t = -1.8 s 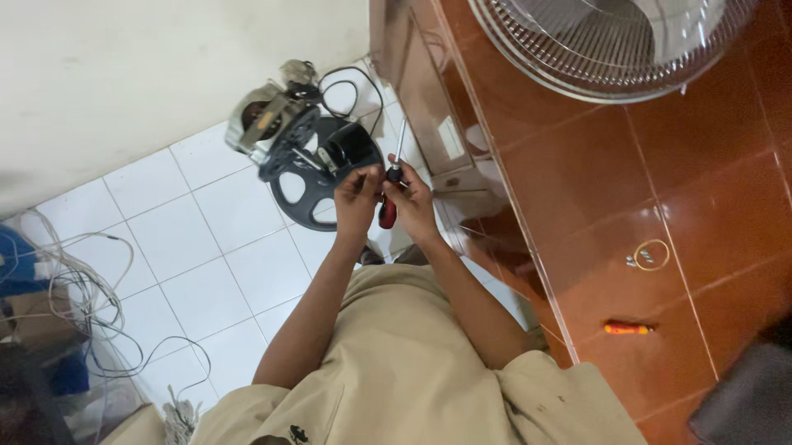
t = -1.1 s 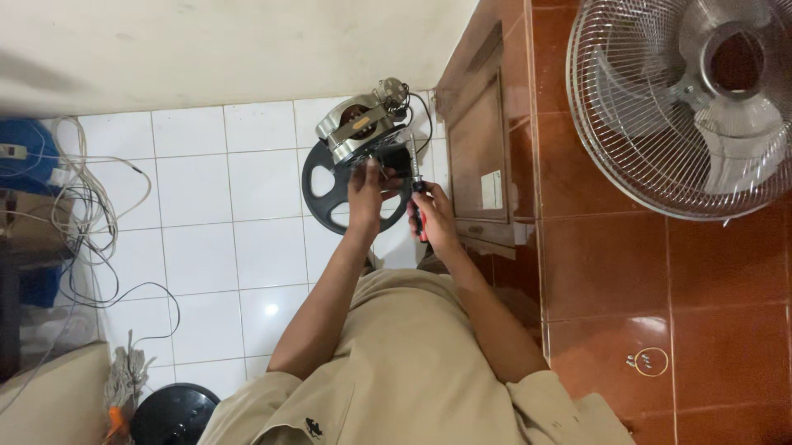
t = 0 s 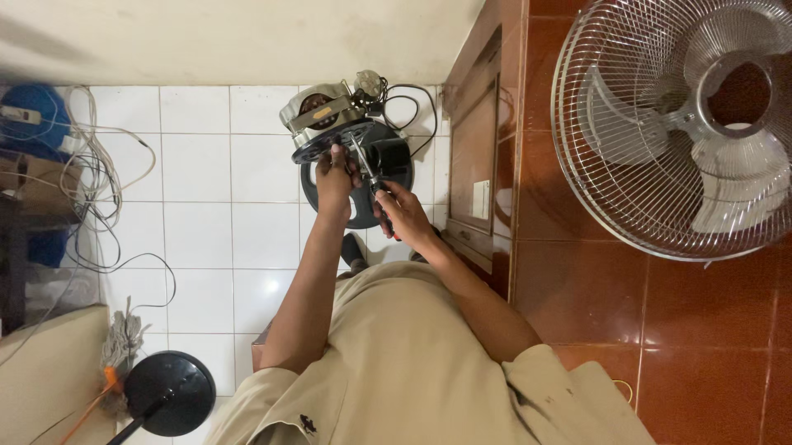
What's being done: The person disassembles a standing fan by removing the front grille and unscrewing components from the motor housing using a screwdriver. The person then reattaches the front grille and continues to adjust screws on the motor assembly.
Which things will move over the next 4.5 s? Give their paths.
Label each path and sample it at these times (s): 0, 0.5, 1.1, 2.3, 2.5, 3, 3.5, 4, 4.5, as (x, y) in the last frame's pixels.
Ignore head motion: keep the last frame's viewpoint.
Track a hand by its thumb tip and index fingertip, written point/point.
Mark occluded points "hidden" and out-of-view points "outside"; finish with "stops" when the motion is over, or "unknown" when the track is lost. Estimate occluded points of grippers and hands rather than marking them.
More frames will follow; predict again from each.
red and black screwdriver: (376, 188) (380, 188) (379, 189) (352, 196) (350, 200) (347, 203) (362, 204) (361, 214) (344, 217)
black standing fan with exposed motor: (337, 138) (337, 135) (339, 137) (312, 141) (307, 141) (305, 145) (315, 150) (326, 153) (322, 148)
left hand: (335, 143)/(347, 155) (336, 144)/(348, 153) (335, 147)/(349, 153) (309, 152)/(321, 169) (308, 154)/(318, 173) (304, 154)/(316, 174) (311, 163)/(326, 179) (322, 165)/(335, 179) (321, 158)/(332, 176)
right hand: (379, 193)/(371, 191) (381, 193)/(374, 189) (381, 196)/(373, 189) (346, 210)/(353, 196) (343, 212)/(352, 197) (343, 216)/(347, 203) (361, 219)/(361, 207) (361, 226)/(359, 219) (344, 222)/(342, 218)

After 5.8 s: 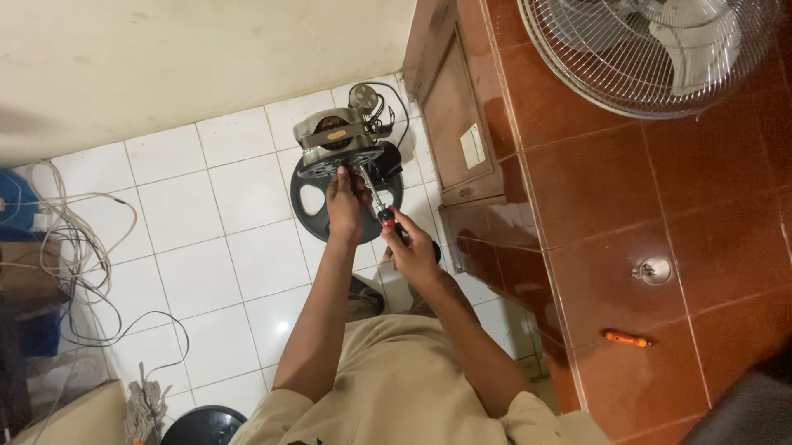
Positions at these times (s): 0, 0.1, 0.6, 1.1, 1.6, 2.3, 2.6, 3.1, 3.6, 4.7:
red and black screwdriver: (384, 215) (387, 215) (385, 208) (380, 198) (373, 191) (366, 180) (367, 188) (366, 195) (366, 190) (377, 204)
black standing fan with exposed motor: (340, 155) (339, 156) (339, 153) (335, 151) (325, 141) (321, 138) (319, 149) stops
left hand: (340, 168)/(356, 172) (344, 167)/(353, 174) (351, 157)/(355, 167) (349, 153)/(356, 159) (337, 147)/(352, 149) (337, 141)/(353, 143) (336, 155)/(350, 160) stops
right hand: (384, 231)/(388, 208) (386, 231)/(391, 209) (385, 223)/(388, 203) (380, 214)/(382, 196) (373, 206)/(373, 185) (367, 196)/(370, 172) (369, 202)/(372, 180) (368, 207)/(369, 186) (367, 204)/(366, 182) (374, 214)/(382, 194)

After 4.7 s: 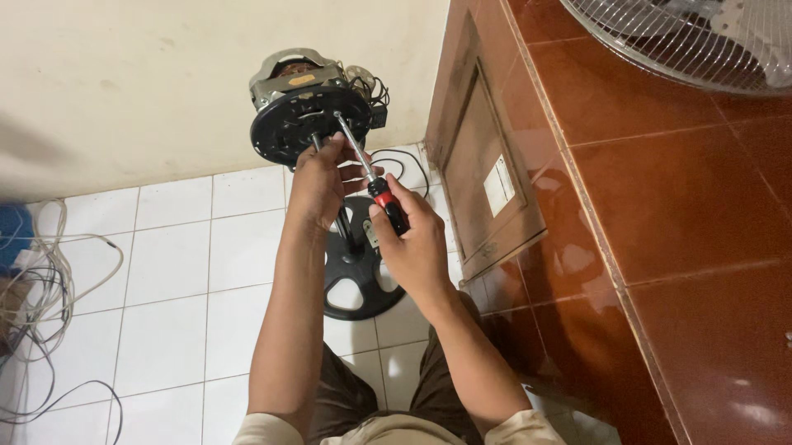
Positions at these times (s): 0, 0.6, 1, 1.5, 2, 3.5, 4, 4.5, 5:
red and black screwdriver: (377, 188) (392, 187) (391, 176) (376, 162) (379, 156) (361, 137) (370, 163) (364, 171) (361, 173)
black standing fan with exposed motor: (311, 120) (310, 121) (309, 116) (310, 101) (308, 97) stops
left hand: (336, 134)/(352, 147) (338, 136)/(353, 147) (339, 134)/(352, 143) (339, 122)/(351, 128) (339, 113)/(348, 125) (334, 102)/(342, 118) (311, 97)/(342, 90) (325, 101)/(344, 102) (333, 103)/(343, 105)
right hand: (372, 206)/(386, 171) (407, 178)/(389, 187) (394, 160)/(381, 175) (377, 158)/(372, 179) (380, 150)/(372, 167) (362, 167)/(385, 128) (376, 153)/(362, 156) (372, 164)/(360, 167) (374, 158)/(357, 163)

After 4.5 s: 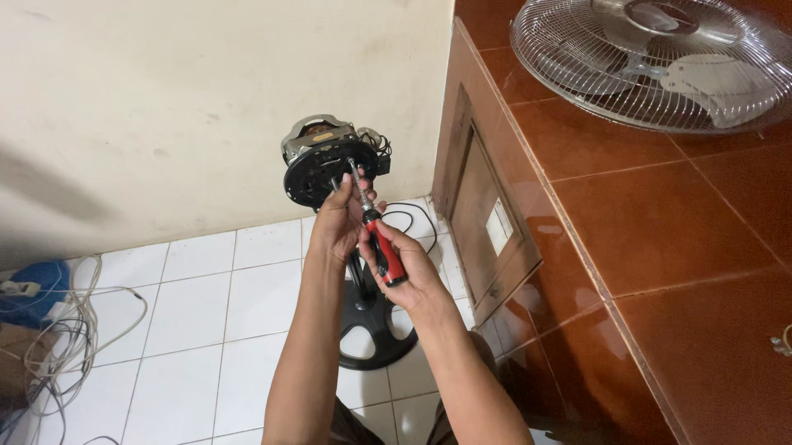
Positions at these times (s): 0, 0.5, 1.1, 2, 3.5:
red and black screwdriver: (376, 230) (374, 231) (390, 218) (391, 219) (378, 223)
right hand: (383, 224)/(373, 226) (385, 219)/(371, 223) (419, 227)/(386, 237) (433, 232)/(397, 237) (396, 227)/(373, 242)

